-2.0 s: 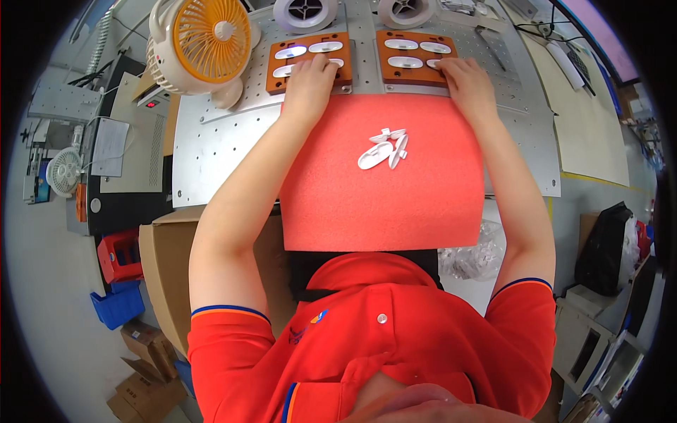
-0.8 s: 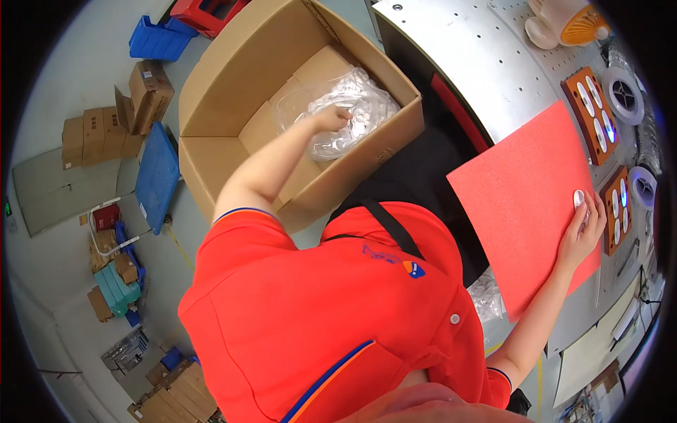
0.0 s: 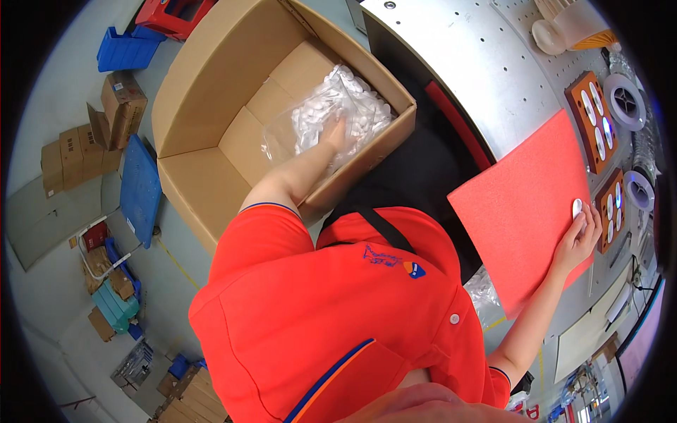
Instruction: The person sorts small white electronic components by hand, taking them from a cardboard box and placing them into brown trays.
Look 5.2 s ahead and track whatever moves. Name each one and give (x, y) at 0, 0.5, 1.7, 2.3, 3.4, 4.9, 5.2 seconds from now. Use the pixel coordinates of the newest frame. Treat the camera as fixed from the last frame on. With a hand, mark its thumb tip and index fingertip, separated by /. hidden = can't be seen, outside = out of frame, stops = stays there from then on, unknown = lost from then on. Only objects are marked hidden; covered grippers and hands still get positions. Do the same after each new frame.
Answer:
handful of white plastic parts: hidden (346, 124) (450, 107) (581, 232) stops
left hand: (354, 141)/(343, 109) (359, 140)/(357, 120) (455, 99)/(460, 74) (549, 223)/(577, 216) (574, 181)/(577, 172) (570, 178)/(571, 175) (570, 178)/(571, 174)
right hand: (582, 215)/(584, 203) (583, 213)/(584, 201) (584, 210)/(589, 198) (563, 223)/(588, 213) (585, 227)/(582, 213) (577, 221)/(578, 213) (577, 220)/(577, 212)

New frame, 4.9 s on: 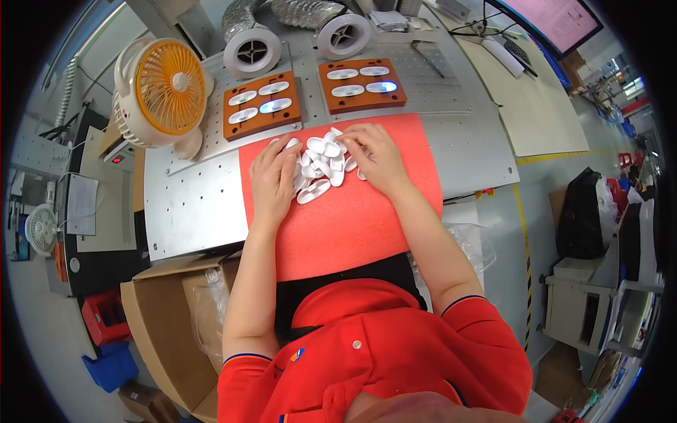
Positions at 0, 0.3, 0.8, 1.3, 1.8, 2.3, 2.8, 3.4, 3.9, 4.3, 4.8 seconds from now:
bunch of white oval parts: hidden hidden hidden hidden hidden hidden hidden (383, 87) (412, 102) (499, 207) (456, 253)
left hand: (292, 157)/(299, 147) (291, 157)/(297, 148) (280, 152)/(289, 143) (235, 125)/(238, 119) (242, 117)/(250, 111) (268, 88)/(271, 81) (282, 105)/(284, 91) (389, 93)/(371, 74) (413, 106)/(388, 89) (504, 225)/(500, 194) (452, 250)/(448, 243)
right hand: (347, 144)/(343, 140) (347, 144)/(342, 140) (357, 135)/(350, 129) (335, 127)/(334, 123) (346, 91)/(345, 89) (368, 70)/(359, 63) (390, 90)/(374, 75) (401, 80)/(387, 73) (401, 102)/(401, 96) (484, 203)/(487, 195) (455, 250)/(456, 249)

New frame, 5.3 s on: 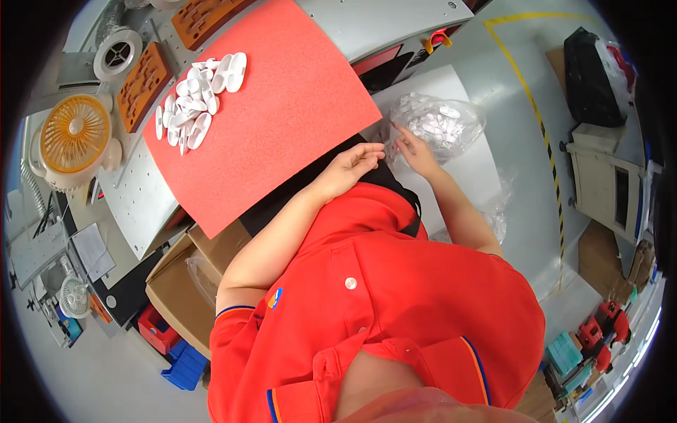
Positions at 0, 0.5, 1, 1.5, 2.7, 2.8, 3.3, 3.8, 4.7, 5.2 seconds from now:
white oval plastic part: (160, 122) (160, 122) (168, 112) (141, 77) (124, 94) stops
white oval plastic part: (236, 72) (236, 72) (238, 70) (145, 67) (138, 70) stops
white oval plastic part: hidden hidden hidden hidden (164, 119) (162, 121) (174, 37) (197, 4) (186, 13) (186, 13)
white oval plastic part: hidden hidden hidden hidden (241, 9) (246, 14) outside outside stops
white oval plastic part: hidden hidden hidden hidden hidden hidden hidden hidden (162, 127) (136, 99)
white oval plastic part: hidden hidden hidden hidden hidden hidden hidden hidden (261, 29) (201, 21)
left hand: (376, 158)/(383, 147) (312, 203)/(332, 185) (171, 110)/(167, 108) (142, 88)/(143, 76) (161, 123)/(166, 120) (160, 125)/(164, 124) (179, 41)/(180, 44) (202, 20)/(202, 3) (173, 134)/(169, 126) (143, 111)/(143, 95)
right hand: (396, 143)/(393, 124) (439, 73)/(440, 61) (269, 54)/(253, 65) (156, 62)/(152, 62) (255, 9)/(252, 6) (260, 12)/(258, 9) outside outside (270, 28)/(256, 22) (220, 15)/(205, 15)

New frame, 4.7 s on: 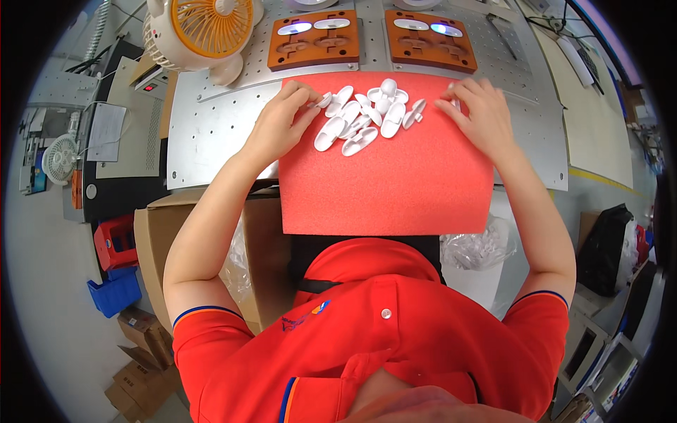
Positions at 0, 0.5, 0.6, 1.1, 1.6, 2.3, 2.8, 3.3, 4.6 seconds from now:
handful of white plastic parts: (367, 115) (367, 115) (367, 115) (367, 115) (367, 115) (367, 115) (378, 107) (376, 120) (376, 120)
white oval plastic part: (324, 100) (303, 45) (302, 45) (294, 47) stops
white oval plastic part: (454, 100) (410, 41) (411, 43) (417, 44) stops
white oval plastic part: (340, 100) (340, 100) (340, 100) (342, 102) (347, 58) (333, 42) stops
white oval plastic part: (414, 113) (414, 113) (414, 113) (411, 111) (424, 92) (453, 50) stops
left hand: (315, 110)/(317, 101) (291, 59)/(304, 45) (286, 67)/(304, 46) (327, 112)/(338, 110) (339, 65)/(342, 58) (357, 98)/(363, 65) (381, 123)/(376, 79) (363, 106)/(366, 86) (353, 104)/(362, 91)
right hand: (453, 102)/(448, 87) (423, 50)/(412, 37) (427, 55)/(412, 44) (429, 128)/(420, 121) (437, 96)/(432, 89) (420, 95)/(412, 68) (390, 97)/(389, 84) (397, 97)/(390, 87) (387, 102)/(380, 94)

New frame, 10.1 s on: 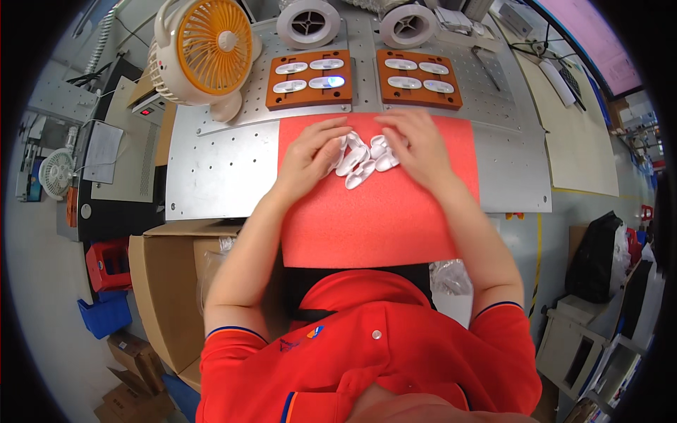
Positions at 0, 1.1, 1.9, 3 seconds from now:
left hand: (337, 139)/(344, 127) (323, 67)/(333, 56) (460, 124)/(456, 88) (477, 209)/(501, 187)
right hand: (390, 128)/(385, 118) (435, 70)/(425, 61) (478, 112)/(472, 105) (560, 196)/(568, 189)

